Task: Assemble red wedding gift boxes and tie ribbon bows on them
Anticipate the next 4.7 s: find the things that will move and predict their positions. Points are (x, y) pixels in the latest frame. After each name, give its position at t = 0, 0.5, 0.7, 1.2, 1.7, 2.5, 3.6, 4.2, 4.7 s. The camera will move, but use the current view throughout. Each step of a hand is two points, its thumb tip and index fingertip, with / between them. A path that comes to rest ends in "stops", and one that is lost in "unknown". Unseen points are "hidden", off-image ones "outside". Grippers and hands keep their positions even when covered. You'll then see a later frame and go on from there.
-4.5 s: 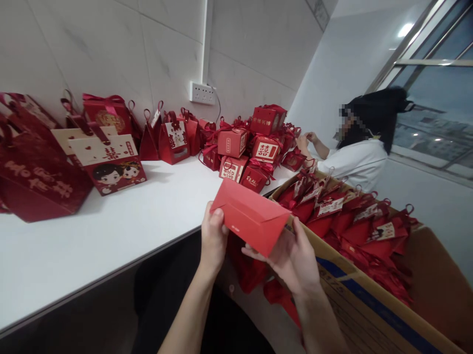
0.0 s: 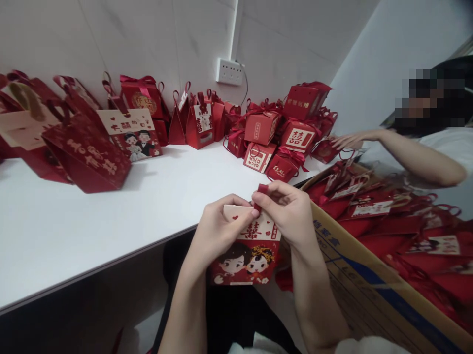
red gift box with cartoon couple faces: (246, 248) (249, 248) (253, 247) (243, 239) (269, 205) (292, 212) (290, 212) (306, 204) outside
left hand: (260, 212)/(252, 215) (251, 206)/(247, 212) (254, 206)/(250, 212) (235, 192)/(230, 200) (256, 209)/(248, 178) (273, 244)/(279, 250) (261, 203)/(261, 200) (252, 201)/(255, 196) (276, 219)/(274, 212)
right hand: (251, 195)/(256, 199) (257, 209)/(255, 205) (258, 210)/(257, 212) (260, 241)/(251, 218) (282, 204)/(264, 203) (293, 208)/(266, 210) (325, 203)/(283, 209) (328, 205)/(315, 201) outside

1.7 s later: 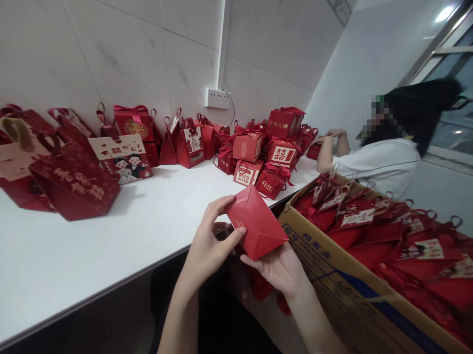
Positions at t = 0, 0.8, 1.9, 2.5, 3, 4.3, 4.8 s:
red gift box with cartoon couple faces: (256, 222) (276, 228) (275, 229) (295, 217) outside hidden hidden
left hand: (243, 227)/(234, 197) (259, 263)/(262, 269) (246, 221)/(247, 218) (239, 219)/(243, 214) (263, 236)/(263, 228) (258, 261)/(263, 248) (262, 280)/(259, 277)
right hand: (269, 220)/(253, 220) (279, 223)/(255, 226) (307, 217)/(270, 225) (313, 218)/(301, 214) outside unknown

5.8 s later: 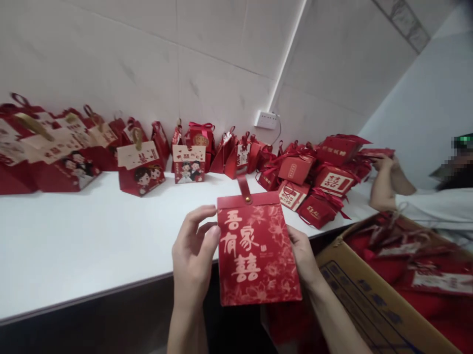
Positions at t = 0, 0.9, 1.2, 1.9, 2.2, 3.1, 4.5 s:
red floral gift box with gold characters: (256, 249) (266, 303) (284, 258) (328, 260) (288, 252) (309, 254) (302, 248)
left hand: (217, 226)/(213, 215) (263, 232)/(261, 235) (249, 221)/(252, 212) (339, 313)/(326, 237) (283, 229)/(289, 226) (297, 235)/(295, 222) (293, 229)/(292, 226)
right hand: (272, 231)/(264, 234) (299, 283)/(281, 278) (315, 245)/(298, 250) unknown

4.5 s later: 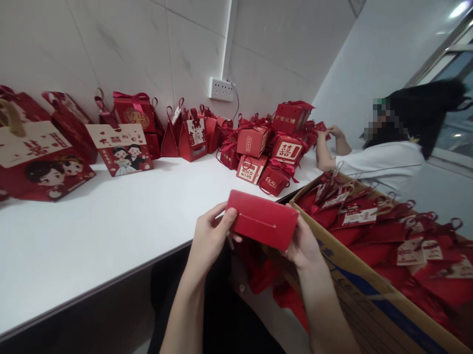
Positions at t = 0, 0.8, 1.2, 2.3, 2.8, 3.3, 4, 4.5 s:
red floral gift box with gold characters: (262, 219) outside (443, 293) hidden hidden hidden hidden hidden
red gift box with bride and groom: (121, 148) (121, 148) (121, 148) (121, 148) (117, 156) (201, 247) (210, 284) (206, 278)
left hand: (237, 207)/(242, 203) (247, 203)/(251, 201) (244, 205)/(249, 204) (212, 207)/(227, 218) (144, 220)/(173, 231) (168, 209)/(173, 204) (205, 219)/(208, 229) (206, 218)/(209, 230)
right hand: (287, 206)/(267, 209) outside (447, 271)/(461, 267) (215, 198)/(227, 202) (136, 162)/(141, 165) (229, 229)/(230, 235) (240, 239)/(240, 226) (227, 238)/(217, 229)

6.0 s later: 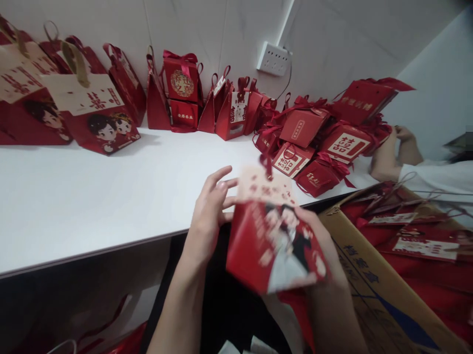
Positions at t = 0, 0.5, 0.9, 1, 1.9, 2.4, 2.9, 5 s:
red gift box with bride and groom: (273, 233) hidden hidden (315, 214) hidden (273, 226) (294, 207) (310, 221)
left hand: (234, 185)/(238, 174) (286, 243)/(304, 222) (278, 233)/(284, 208) (265, 210)/(261, 186) (250, 197)/(246, 185) (211, 179)/(234, 183) (227, 176)/(243, 187) (261, 195)/(262, 185)

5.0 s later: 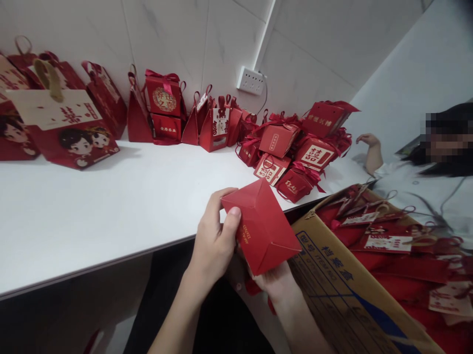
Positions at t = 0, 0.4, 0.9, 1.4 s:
red gift box with bride and groom: (260, 225) (251, 216) (236, 212) (356, 209)
left hand: (236, 205)/(239, 195) (227, 197)/(234, 198) (209, 189)/(226, 196) (234, 191)/(236, 192)

